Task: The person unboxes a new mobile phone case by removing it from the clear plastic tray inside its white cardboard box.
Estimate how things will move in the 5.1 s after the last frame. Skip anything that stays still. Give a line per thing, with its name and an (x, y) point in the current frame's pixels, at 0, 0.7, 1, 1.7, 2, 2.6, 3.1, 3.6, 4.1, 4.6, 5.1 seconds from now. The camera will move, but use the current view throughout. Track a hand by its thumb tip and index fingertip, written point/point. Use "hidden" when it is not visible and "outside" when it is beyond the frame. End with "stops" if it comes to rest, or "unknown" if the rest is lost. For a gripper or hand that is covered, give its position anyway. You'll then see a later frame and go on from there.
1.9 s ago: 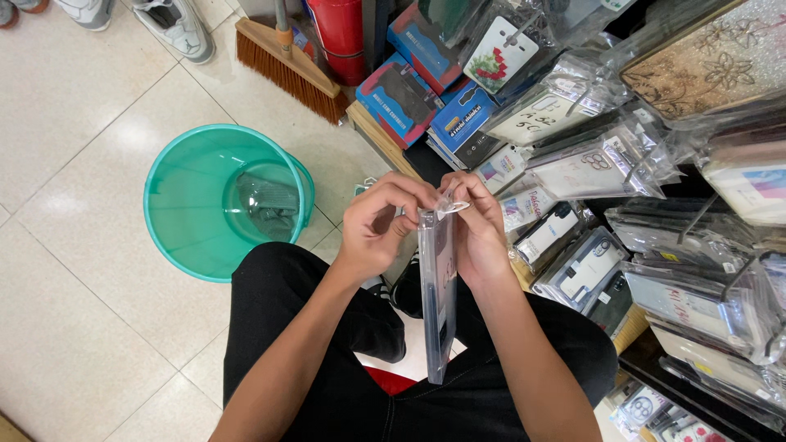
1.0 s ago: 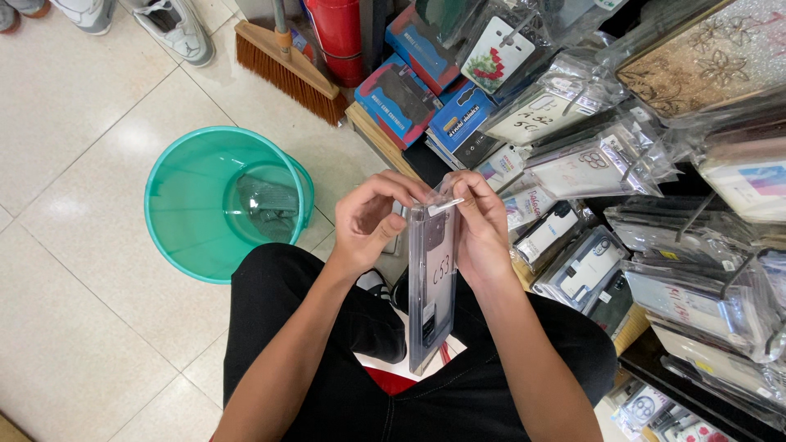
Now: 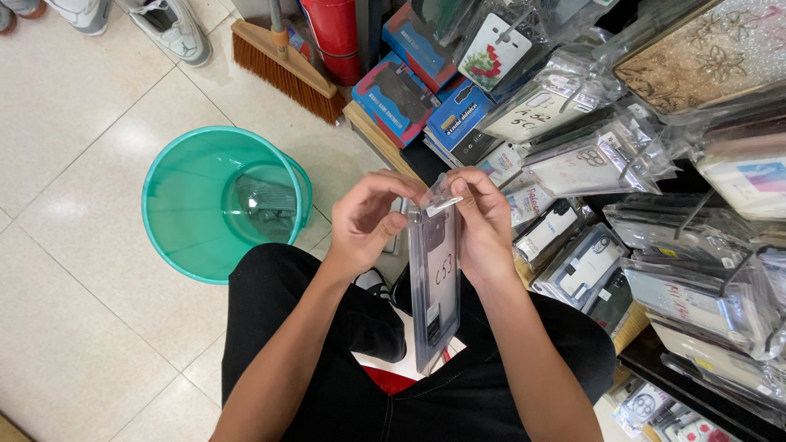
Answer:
clear and white phone case package marked C53: (436, 279) (459, 267) (457, 268) (443, 257) (433, 242) (418, 237) (421, 241) (422, 246) (420, 241) (391, 184) (388, 146)
left hand: (407, 215)/(411, 199) (417, 235)/(420, 222) (416, 237)/(421, 228) (427, 222)/(425, 200) (425, 181)/(426, 174) (409, 163)/(412, 160) (411, 166)/(415, 164) (413, 167)/(415, 166) (401, 156)/(401, 154) (322, 132)/(324, 130) (301, 128)/(307, 133)
right hand: (454, 179)/(445, 187) (464, 181)/(462, 185) (462, 183)/(458, 187) (465, 179)/(459, 180) (474, 170)/(461, 179) (468, 168)/(451, 175) (467, 168)/(454, 184) (464, 169)/(451, 183) (455, 171)/(435, 165) (448, 180)/(434, 154) (455, 184)/(469, 141)

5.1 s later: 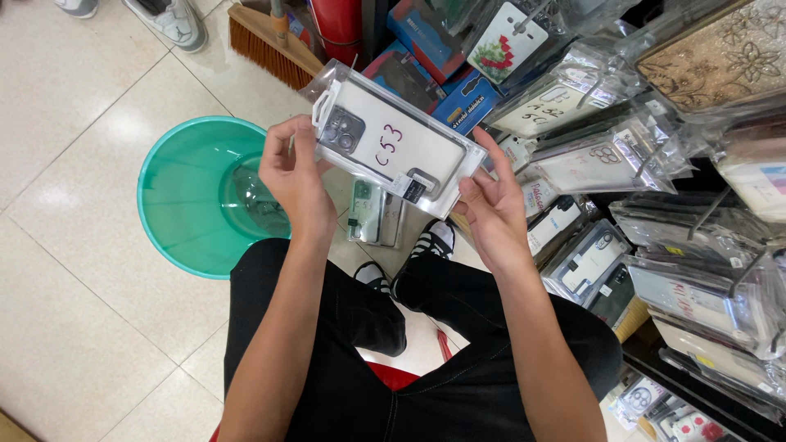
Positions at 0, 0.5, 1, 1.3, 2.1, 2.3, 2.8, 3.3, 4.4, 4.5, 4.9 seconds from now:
clear and white phone case package marked C53: (394, 141) (413, 143) (423, 150) (424, 153) (431, 159) (440, 161) (443, 168) (443, 167) (444, 166) (444, 166) (445, 159)
left hand: (304, 121)/(311, 127) (328, 116)/(329, 115) (340, 127)/(349, 133) (346, 127)/(342, 120) (350, 136)/(353, 134) (353, 151)/(358, 136) (374, 175)/(368, 150) (376, 175)/(366, 153) (363, 167)/(374, 157) (359, 167)/(375, 157) (347, 153)/(367, 147)
right hand: (463, 181)/(478, 136) (484, 173)/(506, 123) (496, 172)/(518, 125) (505, 173)/(523, 130) (510, 166)/(525, 125) (518, 164)/(531, 123) (515, 164)/(524, 123) (522, 164)/(528, 125) (511, 164)/(521, 123) (512, 163)/(521, 123) (516, 160)/(526, 122)

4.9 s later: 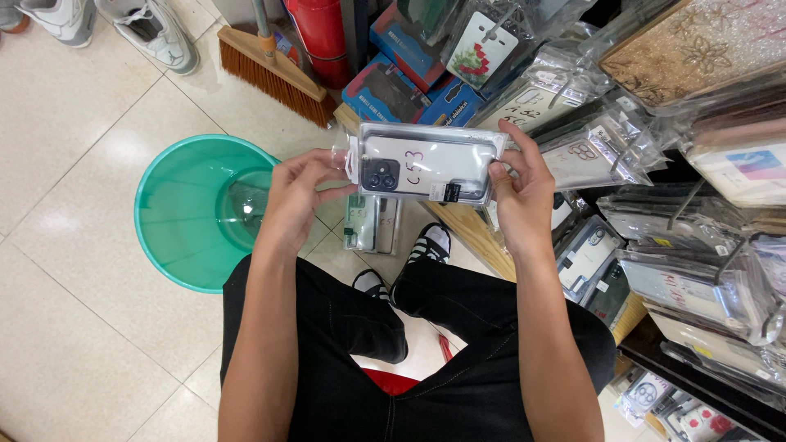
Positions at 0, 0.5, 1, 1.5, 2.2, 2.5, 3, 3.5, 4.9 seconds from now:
clear and white phone case package marked C53: (429, 165) (427, 170) (417, 168) (414, 197) (410, 212) stops
left hand: (333, 164)/(352, 157) (341, 152)/(354, 162) (360, 165)/(342, 157) (372, 172)/(359, 163) (386, 185)/(381, 171) (389, 184)/(388, 169) (380, 177)/(362, 136) (366, 163)/(361, 159) (387, 184)/(390, 186)
right hand: (498, 162)/(505, 125) (493, 164)/(502, 126) (483, 169)/(490, 133) (428, 198)/(429, 174) (419, 196)/(411, 165) (421, 199)/(417, 168) (432, 192)/(444, 152) (436, 192)/(456, 157) (434, 199)/(449, 174)

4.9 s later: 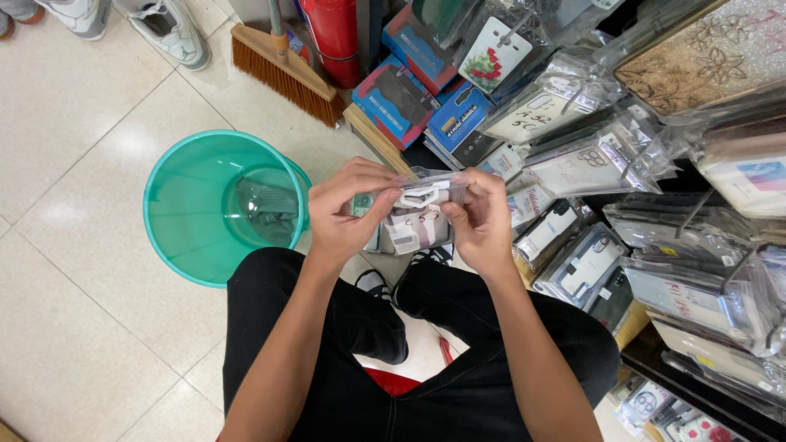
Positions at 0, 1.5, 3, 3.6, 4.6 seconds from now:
clear and white phone case package marked C53: (419, 216) (401, 231) (401, 252) (414, 244) (412, 238)
left hand: (401, 184)/(403, 186) (386, 237)/(423, 215) (382, 233)/(419, 230) (404, 222)/(420, 218) (390, 222)/(420, 209)
right hand: (444, 201)/(460, 177) (424, 226)/(416, 209) (429, 231)/(422, 222) (433, 236)/(434, 211) (430, 222)/(423, 200)

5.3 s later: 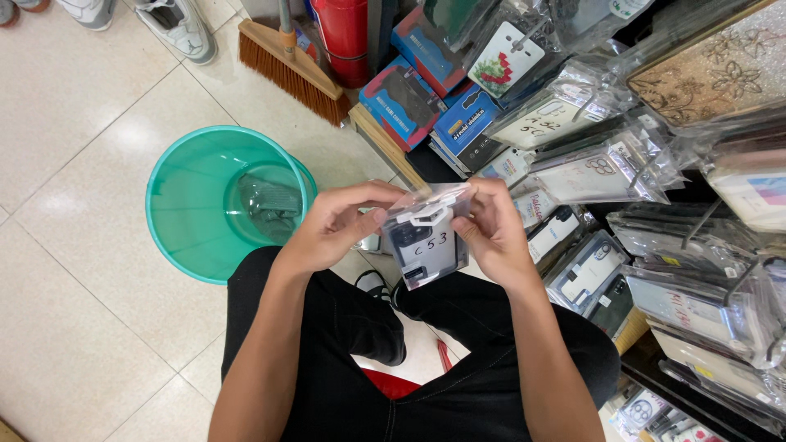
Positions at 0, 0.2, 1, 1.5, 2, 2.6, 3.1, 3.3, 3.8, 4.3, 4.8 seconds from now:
clear and white phone case package marked C53: (427, 237) (431, 233) (433, 217) (433, 216) (429, 217) (430, 215) (455, 188) (460, 183) (463, 180) (467, 183) (453, 199)
left hand: (385, 211)/(408, 203) (389, 212)/(401, 205) (404, 190)/(414, 184) (419, 217)/(423, 193) (421, 219)/(422, 204) (427, 220)/(434, 199) (429, 230)/(435, 216) (437, 246)/(442, 216) (432, 230)/(434, 236) (432, 226)/(430, 228) (421, 225)/(418, 228)
right hand: (454, 217)/(462, 191) (459, 212)/(473, 183) (462, 207)/(474, 189) (460, 212)/(484, 193) (455, 210)/(467, 194) (454, 209)/(458, 196) (463, 205)/(451, 218) (462, 202)/(445, 221) (461, 202)/(444, 220) (462, 202)/(440, 218) (449, 210)/(424, 231)

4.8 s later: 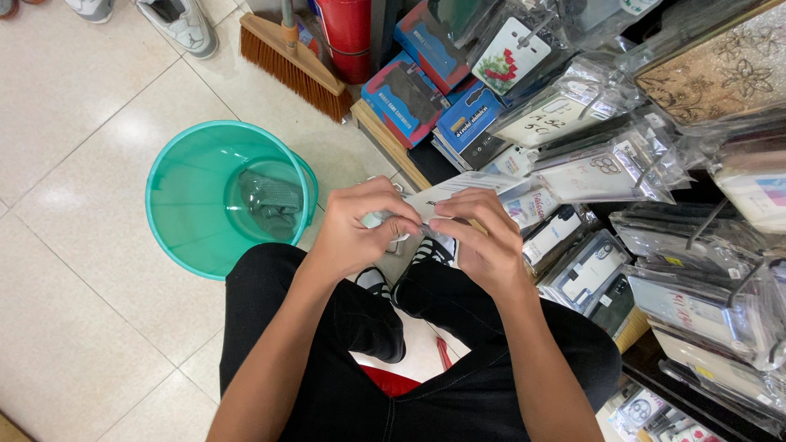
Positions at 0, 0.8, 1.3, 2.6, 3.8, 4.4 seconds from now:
clear and white phone case package marked C53: (457, 196) (466, 178) (478, 168) (441, 227) (434, 239) (434, 239)
left hand: (424, 222)/(421, 225) (433, 233)/(408, 202) (427, 213)/(424, 197) (413, 186)/(408, 173) (410, 193)/(413, 187) (410, 191)/(417, 185)
right hand: (453, 207)/(427, 228) (457, 211)/(442, 232) (456, 212)/(435, 236) (438, 202)/(461, 192) (439, 211)/(456, 182) (439, 211)/(457, 184)

